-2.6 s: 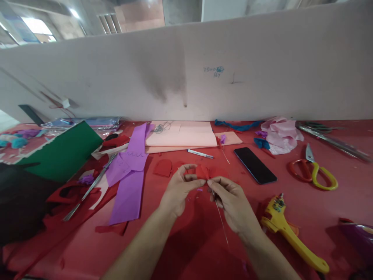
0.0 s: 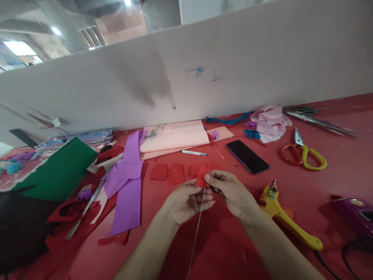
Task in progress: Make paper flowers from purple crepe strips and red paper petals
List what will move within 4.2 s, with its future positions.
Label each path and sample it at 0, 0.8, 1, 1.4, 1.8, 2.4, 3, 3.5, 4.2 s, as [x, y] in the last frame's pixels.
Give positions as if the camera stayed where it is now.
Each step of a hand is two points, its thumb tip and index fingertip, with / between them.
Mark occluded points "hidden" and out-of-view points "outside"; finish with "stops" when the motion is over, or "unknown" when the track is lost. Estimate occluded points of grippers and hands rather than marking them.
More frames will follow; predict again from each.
red paper flower on wire stem: [203, 177] [204, 179] [205, 179] [205, 177] [205, 176] [203, 177] [203, 176] [202, 173] [213, 193]
left hand: [203, 188]/[205, 184] [208, 187]/[205, 186] [208, 185]/[206, 185] [207, 184]/[204, 185] [206, 182]/[202, 185] [205, 181]/[202, 187] [204, 186]/[202, 185] [207, 184]/[201, 182] [204, 201]/[203, 206]
right hand: [203, 175]/[206, 184] [202, 175]/[207, 183] [203, 174]/[207, 182] [205, 175]/[206, 182] [206, 178]/[206, 181] [204, 178]/[206, 183] [203, 177]/[205, 182] [205, 173]/[207, 178] [273, 217]/[272, 199]

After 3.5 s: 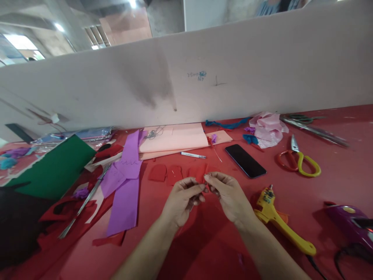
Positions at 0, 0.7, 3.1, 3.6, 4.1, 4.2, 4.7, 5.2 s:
red paper flower on wire stem: [201, 176] [211, 196] [200, 216] [198, 212] [195, 196] [193, 181] [198, 152] [197, 163]
yellow hot glue gun: [273, 216] [272, 217] [236, 214] [249, 213] [262, 212] [259, 209] stops
left hand: [206, 186]/[200, 185] [202, 203]/[201, 209] [183, 210]/[197, 221] [188, 210]/[196, 217] [181, 199]/[187, 200] [181, 190]/[184, 192] [202, 174]/[198, 175] [176, 164]/[189, 164]
right hand: [204, 175]/[205, 180] [269, 221]/[268, 203] [236, 229]/[246, 251] unknown

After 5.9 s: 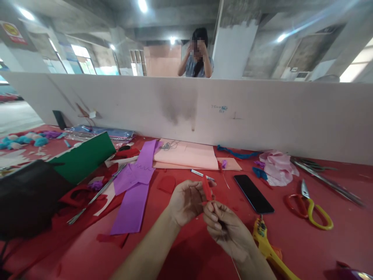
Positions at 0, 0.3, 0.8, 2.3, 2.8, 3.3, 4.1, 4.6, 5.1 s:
red paper flower on wire stem: [207, 189] [202, 193] [201, 189] [196, 188] [197, 189] [197, 186] [197, 188] [201, 185] [201, 184]
left hand: [198, 182]/[212, 183] [198, 187]/[201, 187] [195, 185]/[192, 189] [190, 181]/[191, 182] [193, 180]/[195, 182] [191, 180]/[191, 183] [206, 196]/[199, 190] [206, 194]/[200, 191] [207, 194]/[203, 194]
right hand: [213, 208]/[211, 213] [209, 206]/[208, 212] [206, 202]/[205, 205] [204, 201]/[203, 189] [205, 201]/[204, 191] [205, 201]/[204, 191] [204, 203]/[202, 191] [208, 208]/[203, 196] [207, 206]/[207, 210]

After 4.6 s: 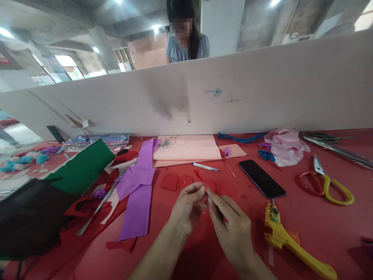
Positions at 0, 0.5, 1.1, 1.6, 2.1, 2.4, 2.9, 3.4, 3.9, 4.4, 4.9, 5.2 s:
red paper flower on wire stem: [201, 180] [201, 179] [194, 178] [193, 182] [195, 185] [191, 182] [194, 182] [196, 184] [199, 182] [199, 181] [201, 180] [202, 180]
left hand: [207, 189]/[202, 186] [208, 189]/[204, 189] [204, 188]/[202, 188] [209, 194]/[204, 190] [206, 200]/[202, 191] [199, 194]/[198, 192] [202, 194]/[202, 192] [204, 194]/[204, 186] [206, 191]/[203, 189] [203, 190]/[201, 186] [206, 187]/[204, 187] [204, 185]/[203, 185]
right hand: [212, 203]/[205, 191] [210, 201]/[210, 205] [208, 201]/[214, 197] [206, 196]/[204, 193] [211, 198]/[208, 196] [209, 201]/[213, 196] [201, 196]/[199, 199] [207, 197]/[202, 194] [211, 193]/[206, 194] [209, 194]/[206, 191] [210, 194]/[206, 194] [209, 194]/[206, 191]

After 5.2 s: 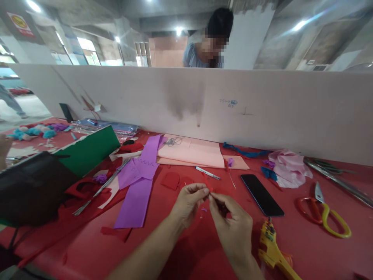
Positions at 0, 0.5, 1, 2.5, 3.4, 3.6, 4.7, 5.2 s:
left hand: [210, 190]/[208, 189] [210, 190]/[209, 190] [212, 192]/[205, 191] [200, 181]/[201, 182] [213, 193]/[208, 190] [212, 192]/[208, 188] [205, 194]/[209, 191] [213, 196]/[210, 194]
right hand: [213, 199]/[210, 196] [213, 197]/[212, 195] [214, 201]/[209, 206] [217, 197]/[211, 194] [214, 201]/[210, 197] [212, 199]/[208, 197] [214, 200]/[211, 198] [217, 199]/[213, 196]

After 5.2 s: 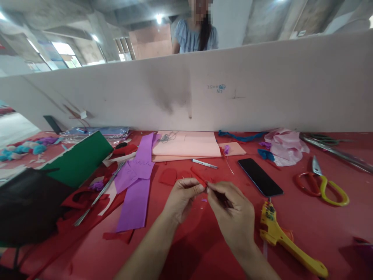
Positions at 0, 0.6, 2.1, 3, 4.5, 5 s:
left hand: [206, 187]/[204, 185] [203, 183]/[200, 183] [197, 178]/[200, 177] [203, 180]/[202, 180] [204, 184]/[196, 188] [201, 183]/[209, 181]
right hand: [211, 189]/[206, 187] [209, 191]/[204, 188] [208, 191]/[203, 186] [208, 191]/[203, 186] [200, 192]/[195, 192] [199, 190]/[196, 186]

